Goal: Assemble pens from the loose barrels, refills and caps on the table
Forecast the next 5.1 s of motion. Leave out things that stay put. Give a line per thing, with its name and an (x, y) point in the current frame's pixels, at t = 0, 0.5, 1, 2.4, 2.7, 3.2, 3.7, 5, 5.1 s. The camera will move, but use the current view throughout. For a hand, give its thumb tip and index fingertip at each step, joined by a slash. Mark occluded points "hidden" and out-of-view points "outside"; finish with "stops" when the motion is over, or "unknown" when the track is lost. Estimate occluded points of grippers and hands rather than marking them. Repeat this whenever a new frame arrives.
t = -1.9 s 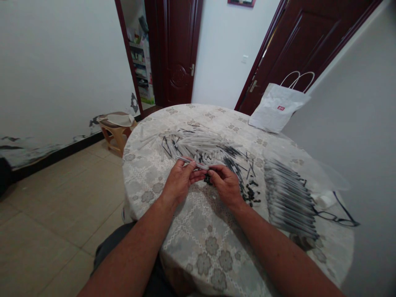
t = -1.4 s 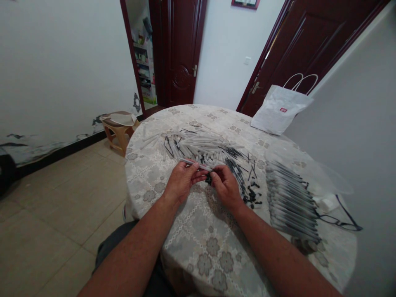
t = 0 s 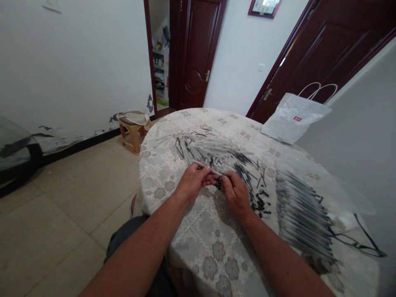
translucent pen barrel with refill: (210, 170) (210, 169) (211, 170) (232, 167) (241, 180) (253, 173) (248, 174) (234, 177) (233, 179)
left hand: (212, 167)/(208, 168) (213, 167)/(209, 168) (213, 168)/(209, 169) (194, 156)/(195, 160) (194, 169)/(198, 167) (222, 184)/(223, 177) (221, 177)/(222, 178) (212, 165)/(209, 164) (212, 165)/(210, 164)
right hand: (224, 178)/(223, 181) (226, 178)/(223, 185) (227, 178)/(224, 186) (239, 172)/(236, 173) (248, 183)/(245, 183) (263, 181)/(260, 178) (259, 181)/(254, 179) (247, 188)/(245, 183) (245, 189)/(243, 184)

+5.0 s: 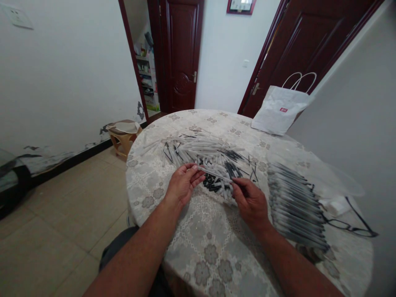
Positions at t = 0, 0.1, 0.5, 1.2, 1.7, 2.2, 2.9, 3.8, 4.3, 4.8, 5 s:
translucent pen barrel with refill: (222, 177) (220, 179) (216, 179) (213, 181) (220, 191) (251, 189) (287, 170) hidden hidden hidden hidden
clear pen cap: (197, 167) (198, 169) (200, 171) (201, 172) (209, 188) (237, 183) (276, 165) hidden hidden hidden hidden
bunch of translucent pen barrels: (204, 148) (204, 148) (204, 148) (204, 148) (204, 148) (204, 148) (204, 148) (194, 148) (191, 154) (193, 162) (196, 168)
left hand: (198, 167)/(196, 166) (198, 168)/(196, 167) (198, 169)/(198, 168) (203, 170)/(200, 169) (213, 192)/(213, 189) (213, 185)/(211, 186) (199, 180)/(199, 182) (185, 178)/(185, 177) (182, 176)/(181, 173) (188, 181)/(187, 174) (192, 184)/(191, 178)
right hand: (234, 187)/(232, 182) (232, 188)/(230, 184) (229, 190)/(223, 183) (222, 188)/(219, 188) (226, 197)/(224, 198) (256, 192)/(252, 190) (291, 174)/(286, 173) (197, 158)/(198, 143) (202, 162)/(206, 155) (200, 175)/(205, 170) (199, 180)/(206, 173)

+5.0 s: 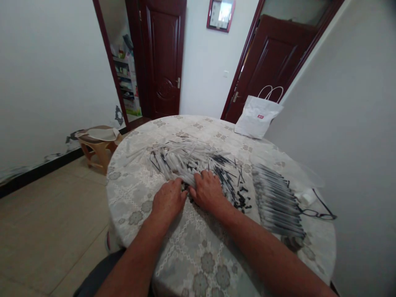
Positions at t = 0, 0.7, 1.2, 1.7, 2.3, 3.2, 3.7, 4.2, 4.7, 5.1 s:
translucent pen barrel: hidden hidden (193, 221) (197, 219) (199, 207) (190, 182) (185, 179) (183, 177) (184, 177) (187, 179)
bunch of translucent pen barrels: (187, 176) (197, 181) (202, 183) stops
short translucent pen tube: hidden hidden (225, 178) (224, 186) (238, 176) hidden hidden hidden hidden hidden
black ink refill: hidden hidden hidden hidden hidden (229, 181) (225, 171) (206, 182) (200, 180) (189, 180)
left hand: (184, 192)/(182, 187) (188, 195)/(186, 192) (189, 203)/(192, 203) (189, 214)/(197, 213) (200, 203)/(202, 205) (196, 181)/(192, 181) (190, 177)/(187, 180) (184, 175)/(180, 177) (185, 176)/(183, 177) (193, 179)/(190, 180)
right hand: (191, 187)/(197, 180) (202, 193)/(206, 172) (225, 177)/(224, 162) (227, 182)/(226, 172) (241, 175)/(244, 164) (230, 189)/(234, 191) (232, 182)/(232, 183) (225, 189)/(224, 190) (223, 191)/(222, 192) (216, 194)/(215, 199)

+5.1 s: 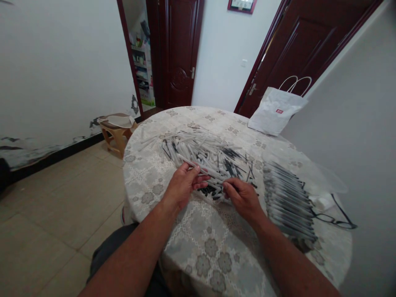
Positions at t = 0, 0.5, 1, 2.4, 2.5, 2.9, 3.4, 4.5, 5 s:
translucent pen barrel: (197, 167) (186, 161) (186, 161) (207, 172) (207, 172) (208, 173) (211, 175) stops
left hand: (202, 167)/(199, 168) (188, 159)/(187, 163) (186, 158)/(185, 162) (212, 172)/(210, 172) (212, 172)/(211, 172) (214, 174)/(212, 174) (216, 175)/(212, 175) (217, 177)/(213, 177) (218, 178)/(214, 179)
right hand: (224, 185)/(223, 189) (215, 195)/(210, 193) (217, 194)/(213, 193) (222, 182)/(222, 179) (221, 182)/(222, 179) (224, 183)/(223, 180) (228, 180)/(223, 186) (225, 185)/(224, 187) (225, 184)/(224, 191)

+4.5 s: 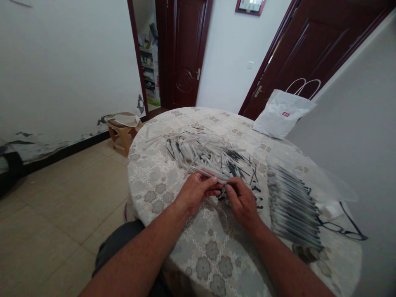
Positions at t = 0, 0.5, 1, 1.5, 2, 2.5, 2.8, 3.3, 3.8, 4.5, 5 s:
translucent pen barrel: (213, 177) (214, 177) (215, 177) (249, 161) (247, 165) (226, 177) (219, 181) (221, 177) (220, 178) stops
left hand: (220, 179)/(216, 178) (221, 180)/(217, 180) (224, 181)/(221, 183) (230, 207)/(234, 207) (231, 208)/(231, 208) (205, 163)/(201, 161) (197, 158)/(194, 160) (200, 160)/(200, 156) (200, 160)/(199, 159) (200, 160)/(201, 156) (203, 161)/(204, 161)
right hand: (228, 187)/(227, 189) (229, 187)/(227, 193) (229, 187)/(226, 190) (259, 173)/(255, 171) (255, 175)/(253, 173) (236, 185)/(234, 183) (228, 189)/(225, 186) (232, 187)/(230, 184) (231, 188)/(229, 185) (230, 188)/(227, 185) (225, 191)/(220, 184)

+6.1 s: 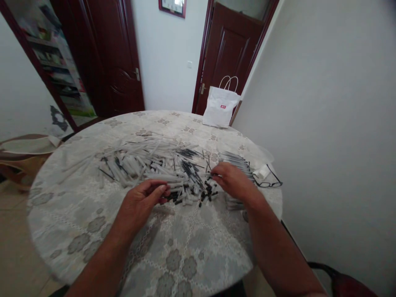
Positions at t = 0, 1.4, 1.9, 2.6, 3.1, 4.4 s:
translucent pen barrel: hidden (162, 212) (163, 205) (139, 185) (146, 181) (164, 186)
black ink refill: hidden hidden (204, 182) (190, 173) (187, 177) (179, 185)
left hand: (167, 187)/(166, 185) (150, 214)/(156, 211) (151, 214)/(154, 213) (145, 189)/(147, 180) (147, 179)/(149, 180) (163, 187)/(166, 186)
right hand: (214, 177)/(212, 177) (207, 176)/(207, 177) (204, 187)/(207, 188) (185, 178)/(186, 177) (183, 181)/(182, 180) (197, 171)/(188, 170)

